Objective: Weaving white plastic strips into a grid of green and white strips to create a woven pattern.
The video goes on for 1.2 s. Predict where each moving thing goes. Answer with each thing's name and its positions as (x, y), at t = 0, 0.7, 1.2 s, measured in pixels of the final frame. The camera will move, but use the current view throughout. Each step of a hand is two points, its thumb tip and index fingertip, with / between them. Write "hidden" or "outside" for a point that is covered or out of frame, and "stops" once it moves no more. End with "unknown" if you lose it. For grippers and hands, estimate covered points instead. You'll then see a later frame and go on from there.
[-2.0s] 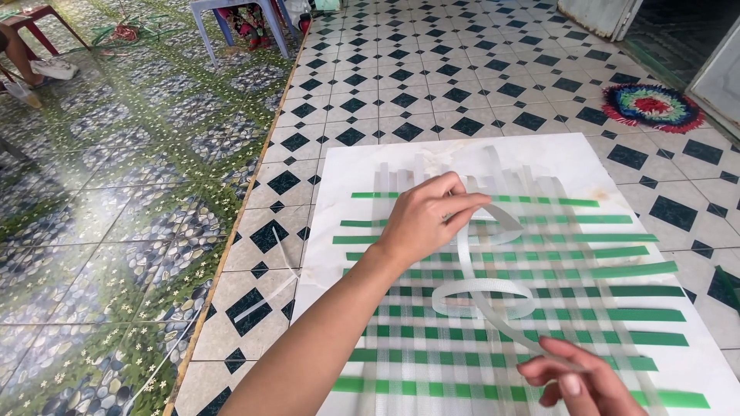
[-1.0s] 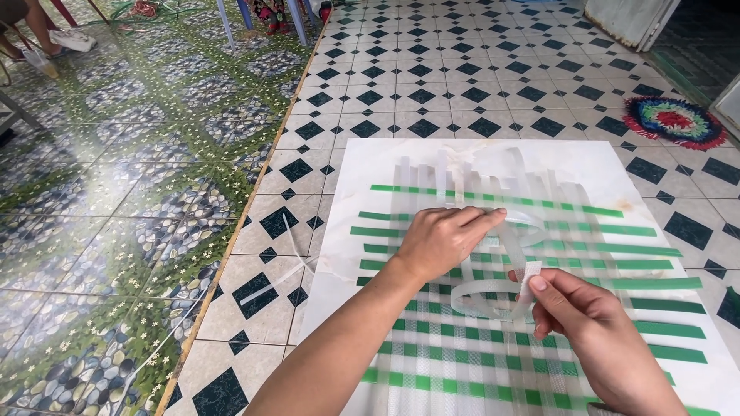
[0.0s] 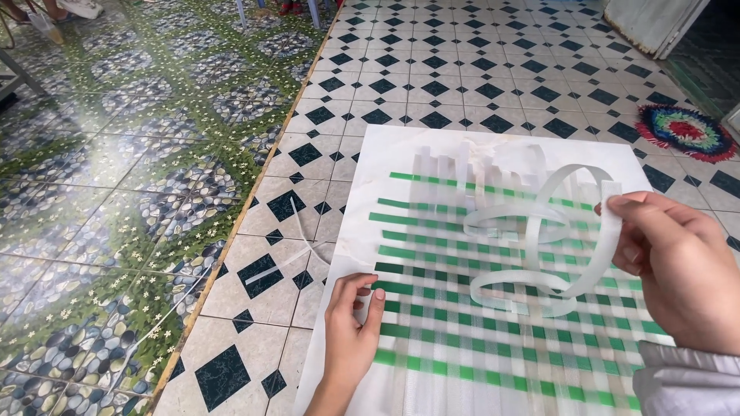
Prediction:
translucent white plastic strip: (533, 229) (539, 217) (503, 243)
right hand: (616, 206)/(609, 220) (634, 180)/(619, 196) (584, 239)/(574, 259)

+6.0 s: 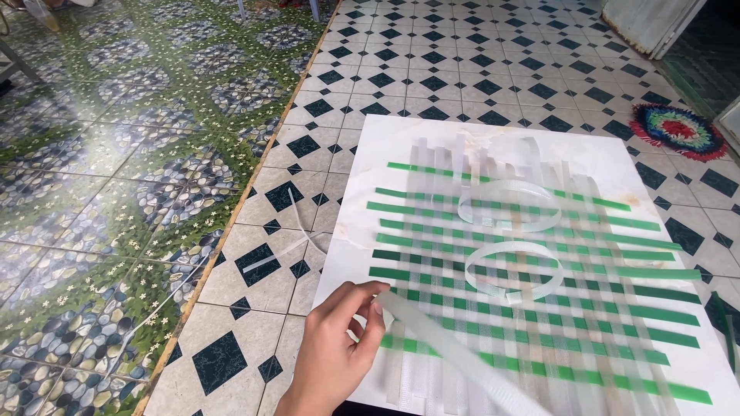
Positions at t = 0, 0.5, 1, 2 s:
translucent white plastic strip: (486, 376) (415, 396) (482, 383) (559, 367)
left hand: (374, 312)/(390, 292) (420, 338)/(423, 321) (441, 267)/(431, 239) (476, 288)/(462, 279)

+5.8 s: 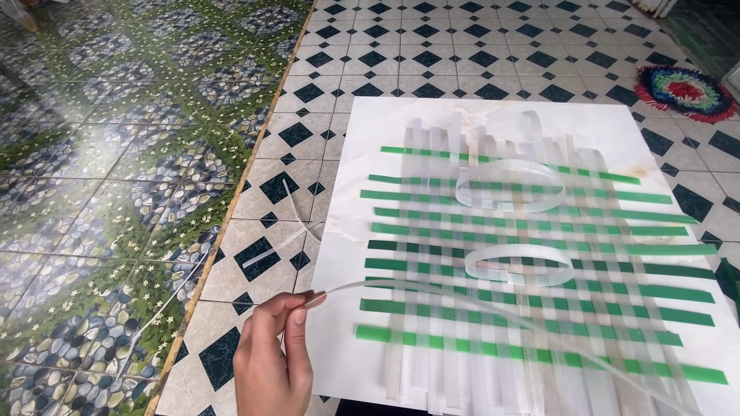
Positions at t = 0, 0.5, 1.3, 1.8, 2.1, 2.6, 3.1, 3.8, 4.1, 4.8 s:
translucent white plastic strip: (509, 314) (531, 326) (585, 330) (572, 305) (557, 302) (550, 289) (556, 313) (552, 297) (547, 292) (538, 287)
left hand: (299, 314)/(300, 302) (310, 312)/(317, 302) (407, 354)/(409, 338) (410, 355)/(415, 340) (412, 354)/(411, 337) (434, 327)/(430, 319) (450, 319)/(444, 313) (466, 317)/(452, 313) (467, 319)/(449, 317) (465, 319)/(446, 317)

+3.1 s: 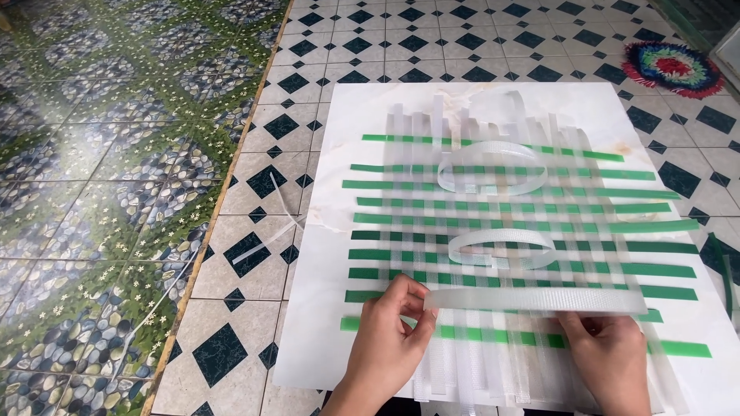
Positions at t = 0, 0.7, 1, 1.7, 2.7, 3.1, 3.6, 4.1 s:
translucent white plastic strip: (541, 299) (538, 283) (532, 279) (524, 274) (525, 293) (529, 275) (530, 292) (527, 289)
left hand: (434, 310)/(428, 304) (451, 307)/(436, 304) (451, 309)/(434, 308) (450, 309)/(431, 308) (449, 312)/(432, 309) (445, 301)/(438, 295) (444, 305)/(446, 296) (450, 299)/(440, 284)
right hand: (561, 312)/(566, 335) (556, 306)/(555, 312) (556, 306)/(555, 313) (556, 308)/(557, 313) (542, 310)/(552, 346) (570, 310)/(569, 307) (566, 310)/(571, 330) (567, 310)/(572, 330)

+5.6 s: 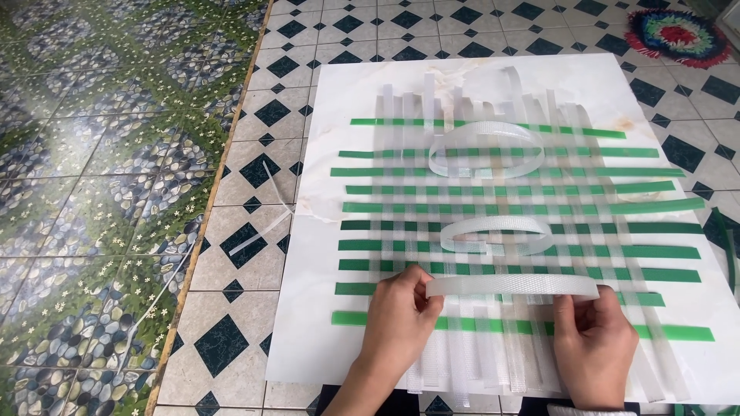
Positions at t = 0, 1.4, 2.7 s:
translucent white plastic strip: (516, 284) (506, 273) (515, 268)
left hand: (437, 296)/(430, 293) (429, 284)/(420, 287) (443, 297)/(434, 283)
right hand: (567, 296)/(578, 315) (566, 295)/(577, 306) (613, 296)/(589, 299)

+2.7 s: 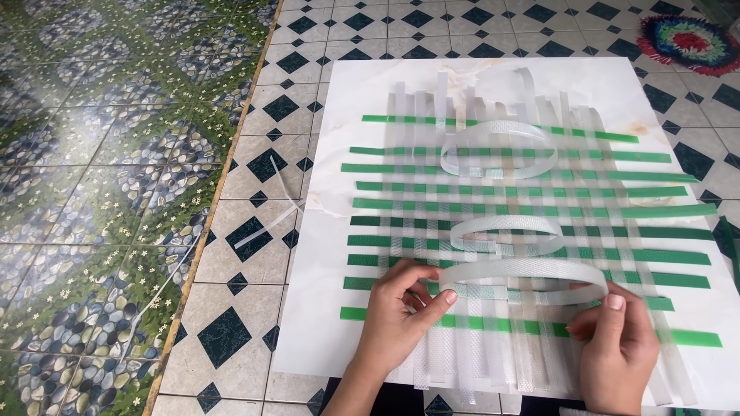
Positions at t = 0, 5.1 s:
translucent white plastic strip: (524, 268) (539, 289)
left hand: (451, 293)/(442, 279) (407, 75)/(393, 72)
right hand: (621, 299)/(596, 302) (713, 37)/(729, 42)

